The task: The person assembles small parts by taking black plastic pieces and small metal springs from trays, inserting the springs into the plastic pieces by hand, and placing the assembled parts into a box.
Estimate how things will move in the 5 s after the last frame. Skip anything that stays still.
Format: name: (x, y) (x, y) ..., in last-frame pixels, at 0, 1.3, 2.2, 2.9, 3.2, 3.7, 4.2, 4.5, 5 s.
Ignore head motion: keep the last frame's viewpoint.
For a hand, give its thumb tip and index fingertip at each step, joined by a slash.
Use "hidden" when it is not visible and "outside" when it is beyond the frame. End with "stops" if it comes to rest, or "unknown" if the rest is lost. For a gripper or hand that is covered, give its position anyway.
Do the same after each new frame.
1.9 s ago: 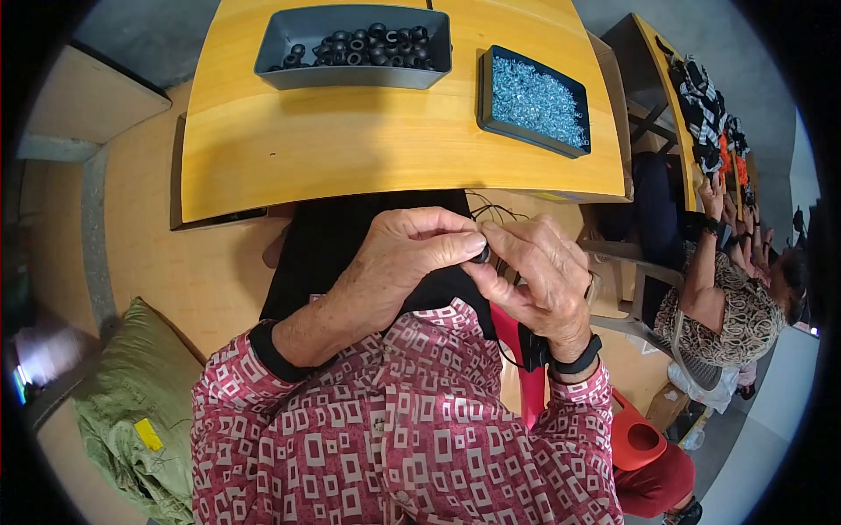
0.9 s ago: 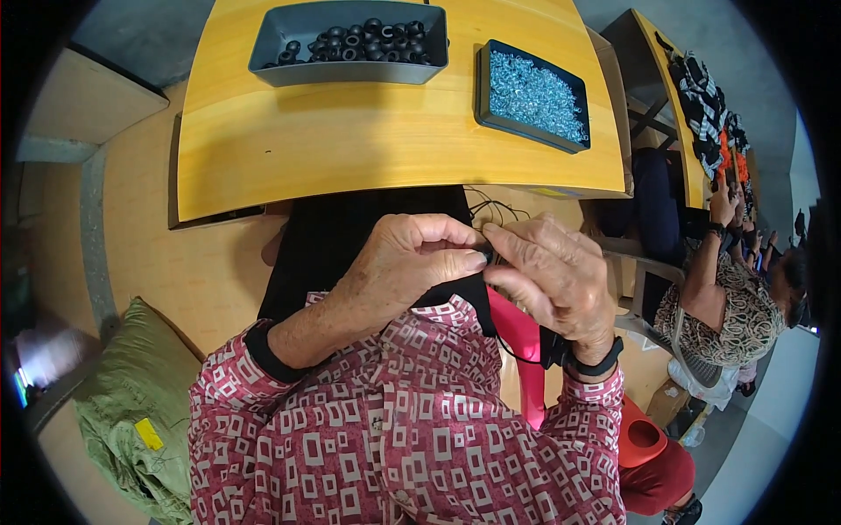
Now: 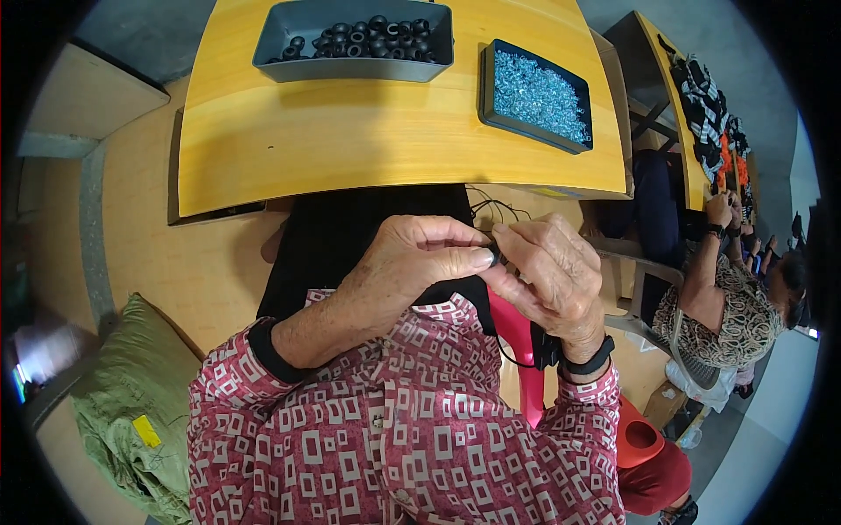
round black plastic cord lock: (493, 252) (510, 243) (529, 221) (542, 207) (525, 214) (228, 150) hidden hidden hidden
left hand: (487, 257)/(489, 253) (478, 232)/(490, 239) (483, 239)/(494, 244) (480, 236)/(494, 242) (479, 229)/(491, 216) (221, 165)/(232, 143) (170, 155)/(170, 142) (226, 153)/(234, 132) (293, 145)/(303, 128)
right hand: (489, 264)/(502, 233) (490, 249)/(513, 230) (516, 226)/(544, 210) (524, 215)/(555, 199) (514, 220)/(541, 200) (466, 230)/(463, 199) (479, 207)/(472, 183) (460, 54)/(458, 28) (369, 34)/(352, 28)

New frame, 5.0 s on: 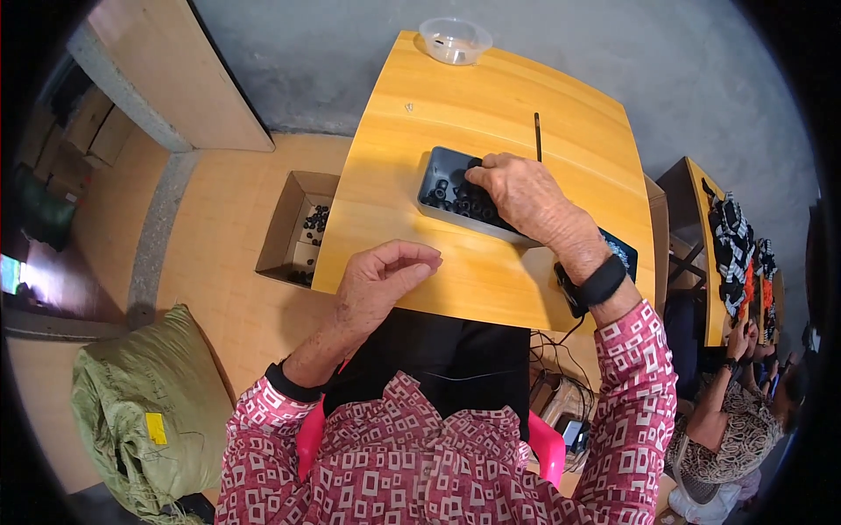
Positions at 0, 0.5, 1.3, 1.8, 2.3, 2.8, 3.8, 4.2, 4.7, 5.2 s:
round black plastic shell: hidden (476, 203) (440, 245) (444, 246) (464, 252) (496, 276) (518, 293) (522, 313) stops
small black plastic plunger: hidden hidden hidden hidden (501, 227) (515, 236) (537, 250) stops
left hand: (425, 269)/(433, 257) (426, 239)/(437, 226) (431, 244)/(431, 239) (435, 250)/(434, 240) (463, 265)/(460, 241) (492, 287)/(492, 263) (510, 289)/(517, 280) (517, 307)/(522, 302) (518, 311)/(523, 301) (519, 314)/(526, 300)
right hand: (491, 190)/(478, 180) (486, 216)/(483, 200) (470, 188)/(463, 181) (468, 191)/(461, 185) (510, 234)/(505, 215) (523, 274)/(527, 262) (597, 278)/(599, 261) (531, 327)/(536, 306) (533, 330)/(540, 309) (600, 270)/(603, 258)

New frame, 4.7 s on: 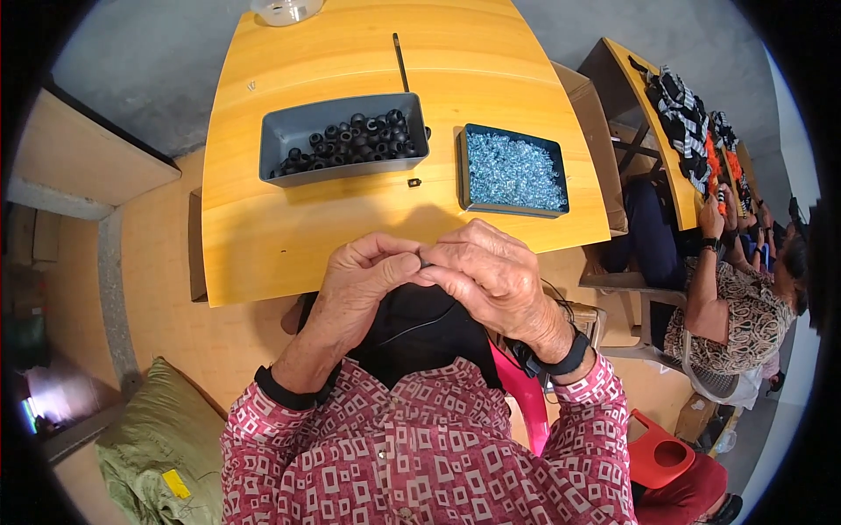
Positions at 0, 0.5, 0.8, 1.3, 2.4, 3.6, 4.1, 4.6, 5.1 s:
round black plastic shell: (422, 260) (420, 256) (422, 253) (434, 247) (443, 252) hidden (512, 196) hidden hidden
tangle of small metal springs: hidden hidden hidden (518, 159) (539, 162) (517, 173) stops
left hand: (412, 260)/(419, 245) (415, 262)/(422, 242) (415, 257)/(422, 240) (427, 252)/(434, 234) (434, 253)/(441, 240) (509, 179)/(510, 177) (513, 177)/(514, 178) (506, 171)/(507, 174) (507, 167)/(503, 169)
right hand: (434, 277)/(429, 252) (510, 179)/(511, 164) (499, 175)/(500, 164) (525, 161)/(518, 154) (542, 168)/(546, 165) (527, 183)/(524, 172) (528, 187)/(523, 167) (525, 189)/(527, 173) (528, 183)/(532, 168)

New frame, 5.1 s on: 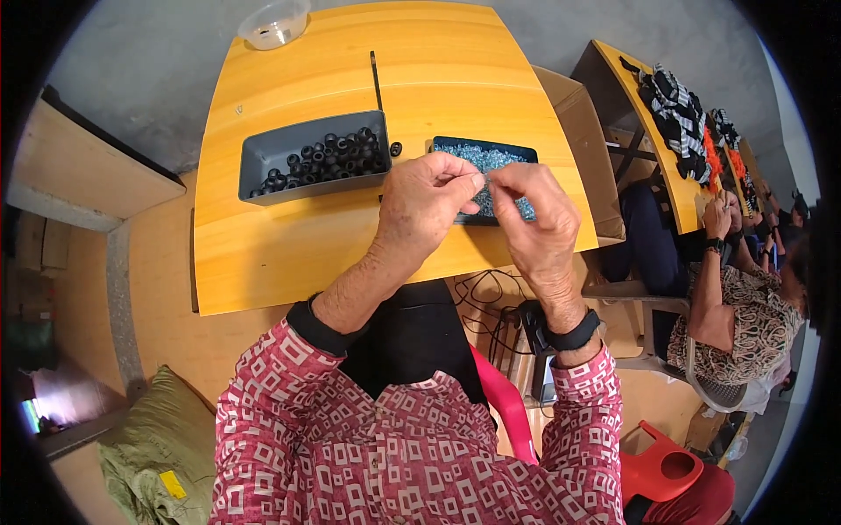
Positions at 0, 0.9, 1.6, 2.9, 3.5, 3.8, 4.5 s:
round black plastic shell: hidden (415, 198) (431, 210) (451, 238) hidden hidden hidden
tangle of small metal springs: hidden hidden (487, 175) (462, 224) (469, 235) (459, 217) hidden
left hand: (476, 178)/(475, 180) (419, 201)/(423, 185) (434, 217)/(437, 199) (444, 230)/(452, 223) (449, 239)/(459, 231) (435, 243)/(441, 237) (404, 278)/(414, 267)
right hand: (498, 192)/(498, 177) (462, 181)/(459, 171) (491, 179)/(488, 172) (476, 236)/(479, 218) (472, 249)/(474, 231) (474, 225)/(473, 213) outside

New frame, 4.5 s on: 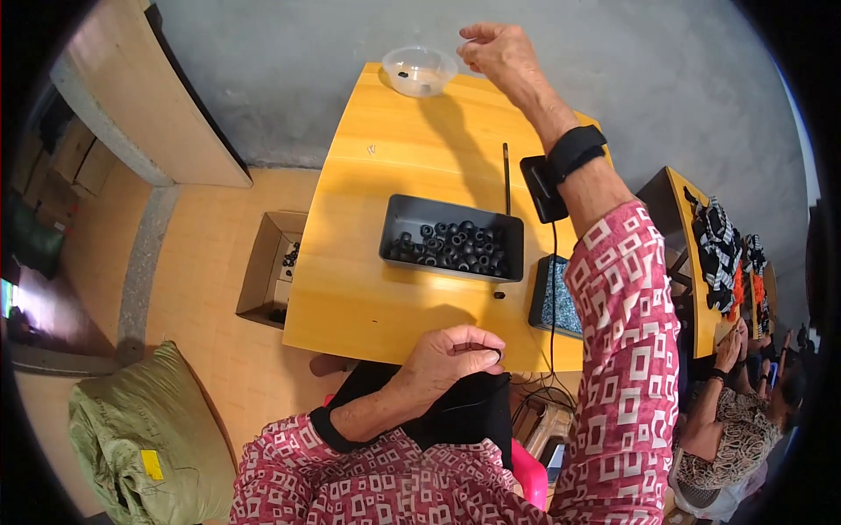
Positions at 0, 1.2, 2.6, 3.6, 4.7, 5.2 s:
small metal spring: hidden hidden (556, 295) (573, 290) (560, 282) (554, 300)
right hand: (461, 44)/(461, 41) (561, 268)/(557, 260) (565, 304)/(573, 284) (585, 303)/(589, 292) (562, 293)/(566, 286) (561, 306)/(559, 293)

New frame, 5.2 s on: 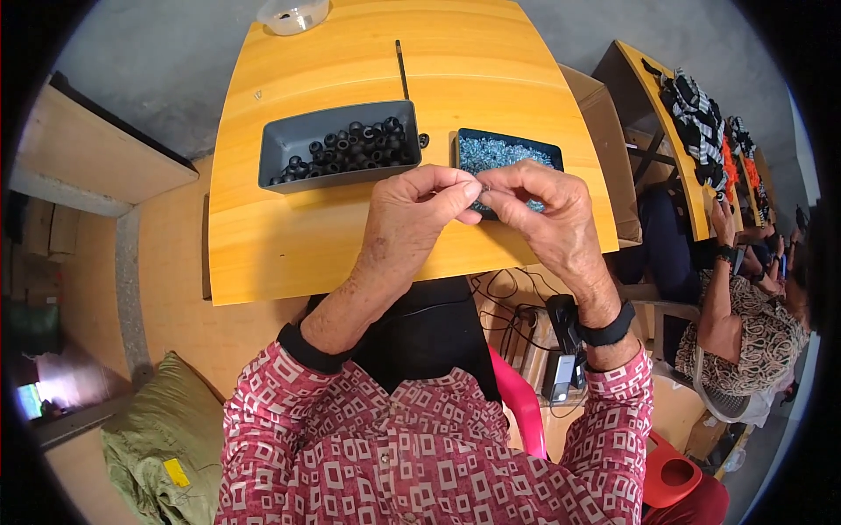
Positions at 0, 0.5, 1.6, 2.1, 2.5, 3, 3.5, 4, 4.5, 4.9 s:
round black plastic shell: hidden hidden hidden (479, 209) (477, 217) (488, 240) (496, 258) (487, 254) (479, 251) (479, 247)
small metal spring: (484, 188) (483, 179) (503, 171) (490, 195) (503, 205) (522, 230) (527, 254) (515, 258) hidden hidden
left hand: (471, 187)/(476, 188) (475, 187)/(478, 180) (473, 169)/(475, 160) (478, 191)/(485, 189) (480, 226)/(487, 211) (484, 257)/(488, 228) (489, 272)/(492, 238) (471, 255)/(481, 244) (459, 245)/(470, 241) (455, 243)/(463, 239)
right hand: (494, 194)/(489, 180) (492, 184)/(490, 175) (510, 177)/(503, 170) (497, 209)/(494, 192) (514, 216)/(512, 200) (527, 246)/(535, 228) (535, 262)/(541, 249) (523, 265)/(529, 251) (493, 273)/(497, 261) (500, 264)/(508, 251)

